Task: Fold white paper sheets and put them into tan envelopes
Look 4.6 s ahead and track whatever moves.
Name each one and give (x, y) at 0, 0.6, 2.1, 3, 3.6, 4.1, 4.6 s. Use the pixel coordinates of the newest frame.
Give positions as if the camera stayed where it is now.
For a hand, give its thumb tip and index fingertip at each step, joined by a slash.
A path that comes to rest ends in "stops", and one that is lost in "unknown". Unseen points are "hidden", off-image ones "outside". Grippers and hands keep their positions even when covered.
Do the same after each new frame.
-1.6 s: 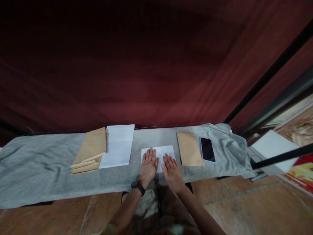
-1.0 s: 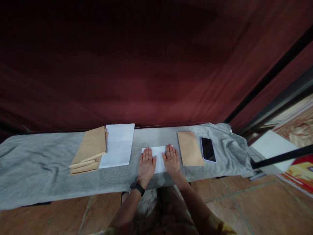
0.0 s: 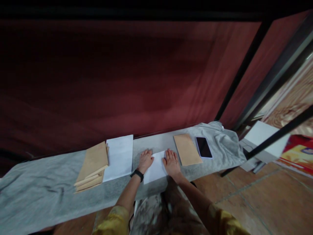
left hand: (152, 158)/(152, 155) (144, 171)/(142, 173) (158, 164)/(156, 156) (146, 172)/(146, 175) (146, 172)/(146, 175) (156, 172)/(157, 162) (152, 171)/(147, 162)
right hand: (164, 159)/(166, 152) (168, 178)/(162, 169) (170, 185)/(164, 175) (168, 168)/(167, 168) (169, 167)/(167, 161) (158, 173)/(157, 165) (165, 174)/(165, 163)

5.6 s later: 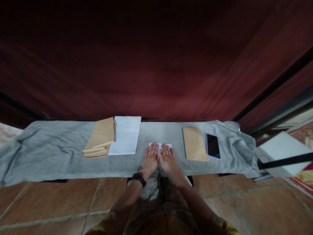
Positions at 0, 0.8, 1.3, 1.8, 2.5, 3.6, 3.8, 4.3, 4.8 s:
folded white paper sheet: (160, 151) (160, 153) (159, 152) (160, 152) (161, 152) (161, 158) stops
left hand: (157, 156)/(159, 145) (157, 153)/(155, 145) (163, 164)/(163, 153) (157, 165)/(157, 154) (159, 147)/(161, 144) (161, 164)/(164, 155) (162, 162)/(162, 152) (161, 162)/(159, 151) (157, 163)/(152, 151)
right hand: (162, 155)/(162, 147) (167, 154)/(169, 145) (166, 154)/(169, 145) (167, 167)/(166, 156) (168, 167)/(168, 156) (165, 164)/(164, 155) (167, 163)/(164, 154) (165, 162)/(165, 152) (168, 162)/(170, 152)

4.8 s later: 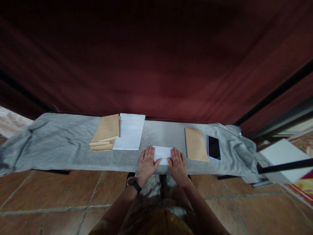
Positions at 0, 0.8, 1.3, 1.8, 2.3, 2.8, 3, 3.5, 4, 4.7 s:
left hand: (159, 160)/(154, 148) (165, 167)/(166, 154) (160, 169)/(157, 155) (168, 165)/(167, 153) (163, 157)/(162, 147) (160, 156)/(158, 147) (160, 156)/(158, 146) (158, 155)/(154, 145) (154, 156)/(150, 145) (164, 160)/(165, 151)
right hand: (169, 160)/(172, 150) (168, 165)/(166, 155) (170, 169)/(171, 158) (171, 169)/(170, 158) (170, 168)/(170, 158) (165, 157)/(165, 149) (168, 157)/(170, 148) (171, 153)/(170, 147) (173, 145)/(169, 145) (174, 163)/(169, 162)

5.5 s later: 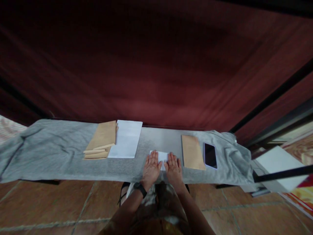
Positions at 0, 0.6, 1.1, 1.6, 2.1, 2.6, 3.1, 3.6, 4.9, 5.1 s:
left hand: (159, 163)/(157, 153) (159, 163)/(154, 153) (158, 162)/(155, 153) (159, 162)/(158, 153) (154, 163)/(155, 152) (152, 163)/(151, 152) (166, 169)/(168, 158) (170, 164)/(173, 156) (159, 164)/(160, 154) (163, 168)/(166, 159)
right hand: (167, 164)/(168, 155) (167, 164)/(169, 155) (166, 164)/(169, 155) (167, 163)/(169, 155) (161, 163)/(162, 155) (167, 163)/(169, 155) (171, 166)/(169, 158) (170, 176)/(167, 166) (167, 163)/(168, 155) (168, 167)/(167, 158)

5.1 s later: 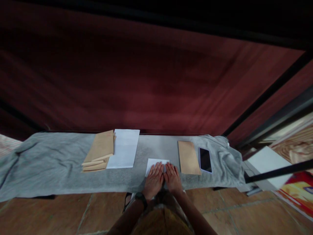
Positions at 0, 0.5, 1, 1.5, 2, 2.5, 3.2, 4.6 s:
left hand: (161, 176)/(164, 166) (159, 172)/(159, 162) (163, 171)/(163, 162) (156, 169)/(155, 160) (151, 169)/(148, 159) (169, 181)/(170, 169) (157, 178)/(155, 167) (164, 173)/(164, 162)
right hand: (166, 174)/(165, 165) (167, 177)/(166, 167) (167, 177)/(166, 168) (162, 170)/(162, 162) (166, 169)/(168, 161) (163, 184)/(161, 174) (167, 167)/(165, 160) (171, 177)/(164, 171)

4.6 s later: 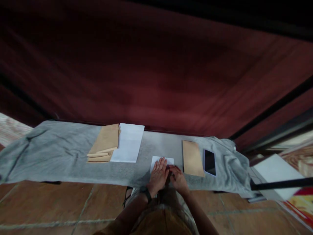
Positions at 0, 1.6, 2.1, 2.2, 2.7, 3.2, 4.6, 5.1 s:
folded white paper sheet: (162, 166) (162, 165) (162, 162) (163, 155) (163, 166) (160, 167) stops
left hand: (167, 171)/(168, 161) (157, 160)/(156, 160) (159, 156)/(156, 156) (158, 153)/(158, 152) (154, 166)/(155, 156) (163, 174)/(164, 164) (159, 174)/(158, 163) (157, 173)/(155, 161)
right hand: (174, 176)/(167, 169) (167, 169)/(170, 160) (158, 172)/(160, 161) (164, 163)/(163, 157) (176, 168)/(175, 162) (164, 170)/(161, 162) (161, 168)/(158, 160) (167, 161)/(165, 156)

